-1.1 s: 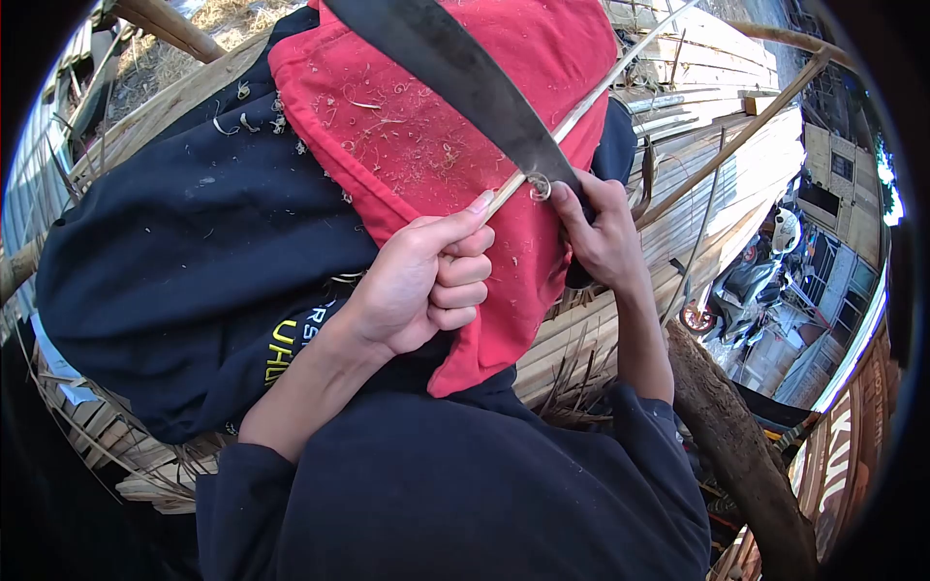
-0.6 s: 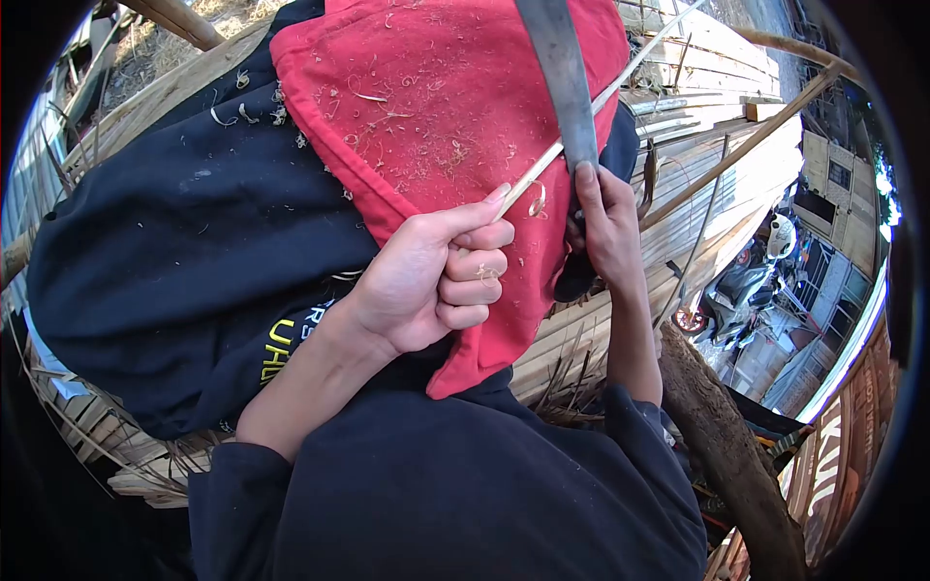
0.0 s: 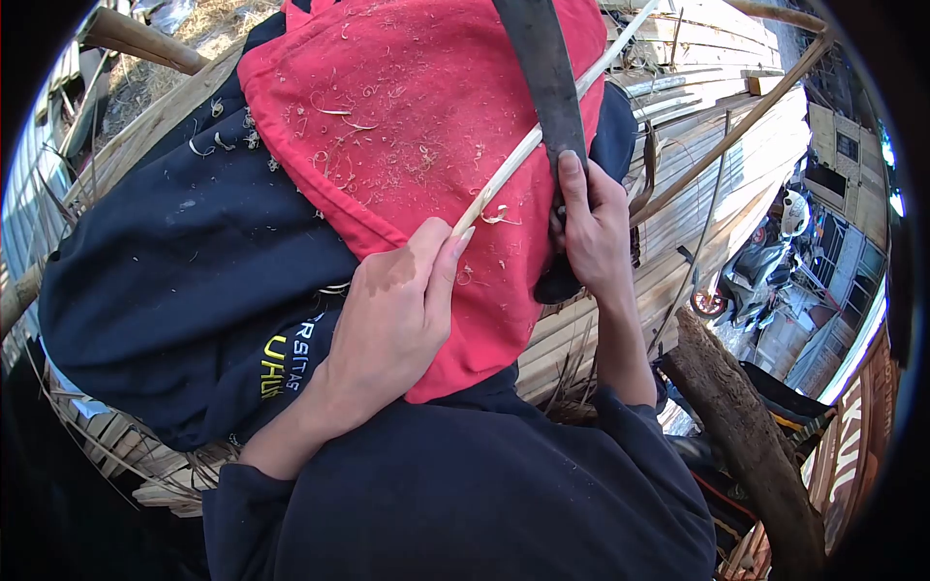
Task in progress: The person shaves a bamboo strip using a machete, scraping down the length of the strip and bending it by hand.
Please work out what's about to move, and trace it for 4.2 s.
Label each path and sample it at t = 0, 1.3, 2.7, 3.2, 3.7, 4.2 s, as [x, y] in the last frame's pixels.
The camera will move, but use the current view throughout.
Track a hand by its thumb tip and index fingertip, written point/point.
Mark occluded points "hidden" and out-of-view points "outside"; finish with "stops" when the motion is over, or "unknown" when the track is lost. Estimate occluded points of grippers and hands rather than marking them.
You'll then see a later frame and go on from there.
dark steel machete: [552, 84] [582, 71] [549, 77] [549, 72] [534, 81] [517, 87]
thin pale bamboo strip: [535, 135] [561, 115] [581, 90] [581, 92] [581, 96] [575, 100]
left hand: [460, 242]/[442, 258] [458, 232]/[444, 252] [472, 208]/[467, 220] [474, 200]/[467, 214] [469, 198]/[464, 211] [465, 200]/[461, 210]
right hand: [556, 157]/[541, 179] [579, 139]/[559, 182] [554, 150]/[543, 176] [556, 149]/[544, 178] [545, 160]/[542, 185] [538, 167]/[538, 192]

